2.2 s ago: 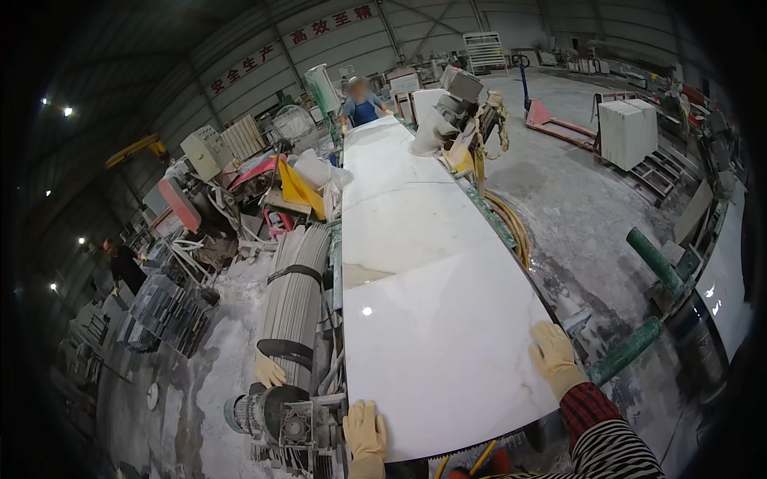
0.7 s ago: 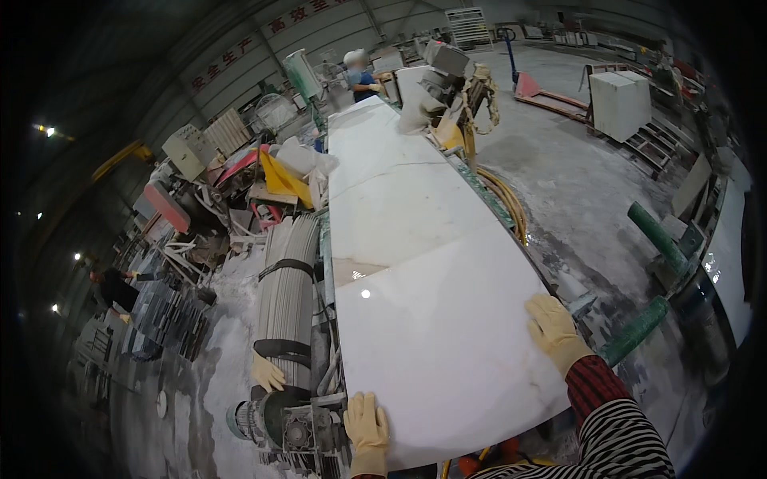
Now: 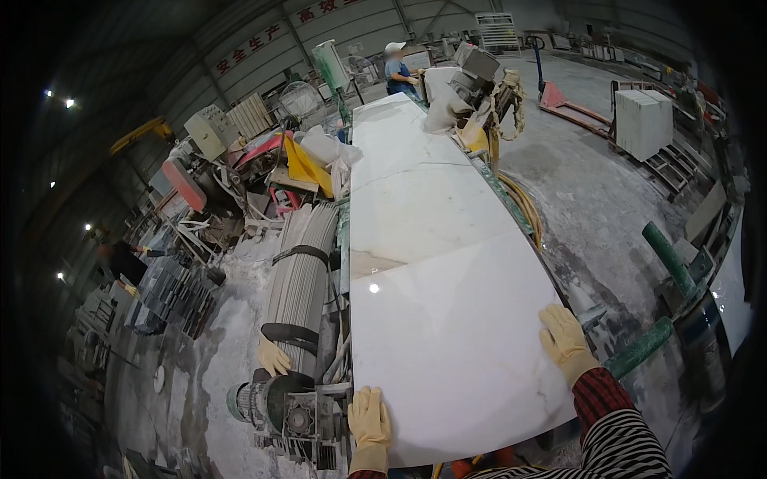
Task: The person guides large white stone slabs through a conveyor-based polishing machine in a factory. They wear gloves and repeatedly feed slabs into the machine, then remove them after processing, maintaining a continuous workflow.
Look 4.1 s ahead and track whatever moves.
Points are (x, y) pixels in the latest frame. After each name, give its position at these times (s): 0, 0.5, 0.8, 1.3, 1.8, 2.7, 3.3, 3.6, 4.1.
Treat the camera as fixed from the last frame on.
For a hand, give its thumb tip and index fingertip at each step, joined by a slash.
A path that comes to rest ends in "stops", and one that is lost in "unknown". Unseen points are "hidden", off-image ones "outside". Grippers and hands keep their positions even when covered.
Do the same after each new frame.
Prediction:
white marble slab: (451, 338) (452, 341) (452, 342) (452, 343) (453, 346) (452, 349) (463, 363) stops
left hand: (383, 406)/(377, 392) (383, 408)/(377, 394) (384, 410)/(377, 395) (384, 412)/(378, 397) (385, 414)/(379, 400) (396, 414)/(391, 396) stops
right hand: (547, 331)/(546, 316) (547, 334)/(547, 318) (547, 335)/(546, 319) (548, 337)/(547, 321) (549, 339)/(549, 322) (551, 345)/(552, 328) (573, 404)/(576, 386) (578, 424)/(582, 408) (578, 407)/(581, 391)

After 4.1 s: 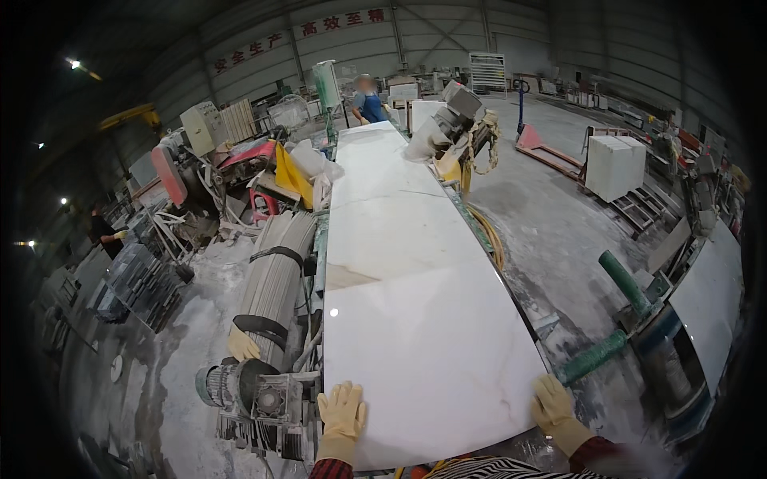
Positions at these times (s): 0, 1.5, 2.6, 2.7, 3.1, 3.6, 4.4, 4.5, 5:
white marble slab: (425, 358) (432, 357) (434, 375) (434, 376) (438, 378) (427, 380) (445, 381) (444, 380) (435, 386)
left hand: (363, 407)/(357, 389) (366, 410)/(360, 394) (357, 470)/(352, 451) (355, 475)/(350, 456) (347, 461)/(343, 440) (350, 417)/(343, 400) (341, 396)/(334, 380) (340, 395)/(333, 379) (347, 401)/(338, 385)
right hand: (535, 399)/(536, 384) (520, 359)/(517, 339) (544, 422)/(555, 402) (543, 424)/(555, 404) (542, 423)/(553, 405) (548, 424)/(560, 405) (545, 432)/(558, 418) stops

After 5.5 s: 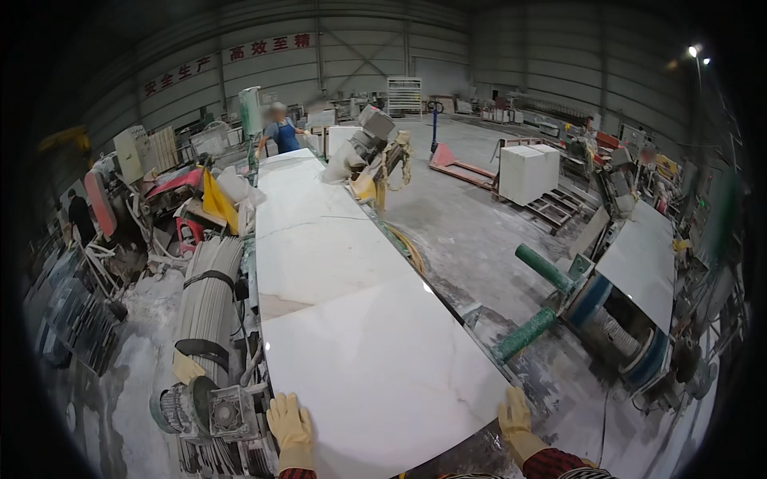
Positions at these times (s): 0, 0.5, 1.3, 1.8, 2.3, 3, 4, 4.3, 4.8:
white marble slab: (370, 370) (375, 372) (375, 374) (376, 377) (378, 381) (378, 385) stops
left hand: (303, 412)/(291, 397) (306, 412)/(293, 398) (306, 416)/(293, 403) (308, 418)/(294, 405) (309, 420)/(296, 406) (310, 423)/(297, 409) (311, 427)/(298, 413) stops
right hand: (501, 406)/(510, 389) (505, 406)/(514, 389) (506, 408)/(514, 391) (509, 410)/(518, 392) (511, 411)/(519, 393) (514, 413)/(522, 395) (516, 416)/(525, 399) stops

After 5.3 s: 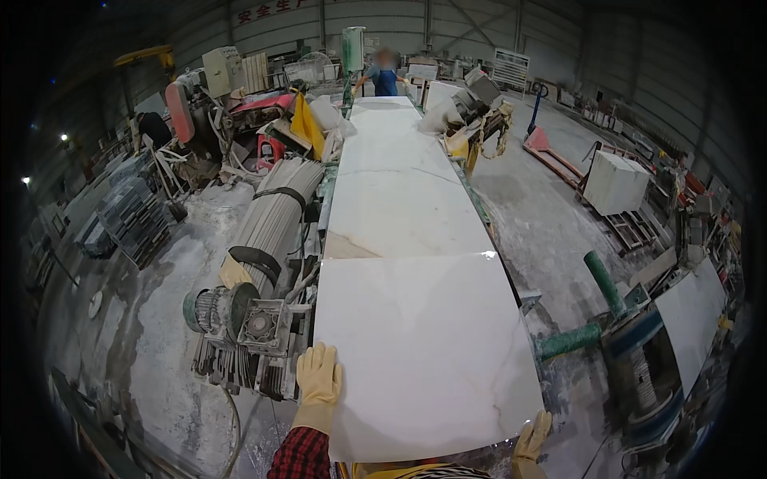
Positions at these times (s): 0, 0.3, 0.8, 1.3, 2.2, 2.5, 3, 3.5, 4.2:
white marble slab: (419, 345) (420, 346) (419, 346) (416, 344) (411, 353) (417, 350) (425, 345) (437, 342) (538, 310)
left hand: (339, 368)/(332, 350) (339, 369)/(332, 352) (337, 372)/(331, 353) (334, 377)/(328, 357) (327, 382)/(319, 364) (328, 387)/(319, 369) (357, 311)/(349, 281) (385, 255)/(370, 258) (428, 216)/(407, 214)
right hand: (529, 426)/(543, 412) (528, 429)/(543, 415) (527, 433)/(542, 419) (521, 438)/(537, 424) (505, 452)/(514, 453) (455, 461)/(456, 464) (445, 463)/(455, 458) (437, 464)/(438, 457) (542, 427)/(531, 427)

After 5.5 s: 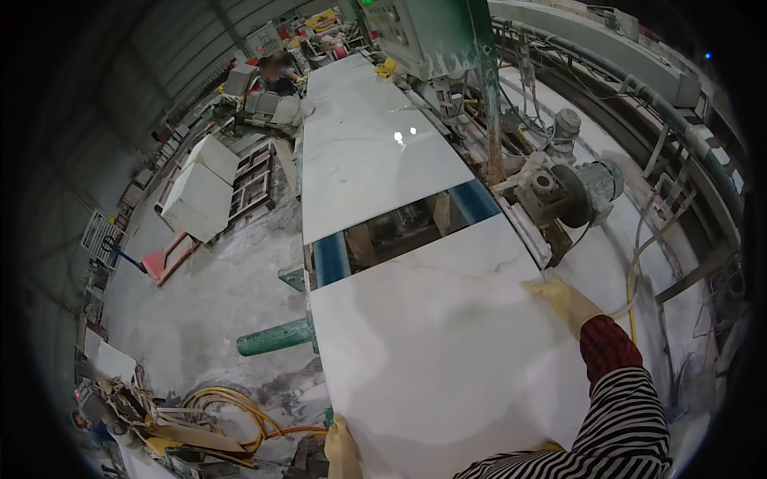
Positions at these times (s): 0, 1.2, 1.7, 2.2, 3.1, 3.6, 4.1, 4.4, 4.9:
white marble slab: (446, 357) (426, 314) (424, 299) (417, 293) (418, 293) (408, 284) (405, 284) (401, 293) (401, 290)
left hand: (336, 417)/(344, 426) (328, 357)/(332, 363) (327, 345)/(331, 355) (326, 340)/(330, 350) (326, 338)/(333, 351) (321, 349)/(326, 358) (325, 373)/(342, 382) (323, 386)/(337, 389) (356, 417)/(368, 408)
right hand: (533, 302)/(534, 289) (556, 349)/(566, 344) (553, 338)/(562, 333) (549, 331)/(559, 330) (547, 330)/(559, 330) (487, 298)/(492, 260) (426, 262)/(433, 228) (421, 254)/(430, 222) (425, 244)/(429, 217)

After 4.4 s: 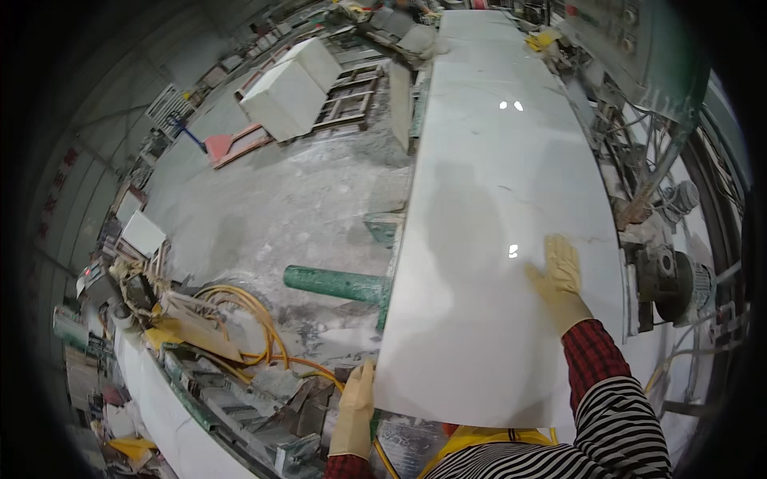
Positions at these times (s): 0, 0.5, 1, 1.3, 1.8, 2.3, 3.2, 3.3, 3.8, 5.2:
white marble slab: (494, 299) (494, 295) (500, 309) (501, 290) (494, 297) (479, 281) (466, 275) (465, 274) (466, 272) (486, 274)
left hand: (368, 360)/(378, 364) (385, 400)/(398, 392) (381, 393)/(398, 393) (385, 386)/(393, 382) outside outside outside outside outside outside
right hand: (530, 267)/(552, 237) (536, 257)/(551, 230) (448, 394)/(437, 366) (444, 399)/(434, 371) (440, 394)/(430, 366) (433, 376)/(420, 350) (441, 378)/(428, 354) (442, 378)/(429, 355) (446, 381)/(433, 359) (490, 374)/(480, 358)

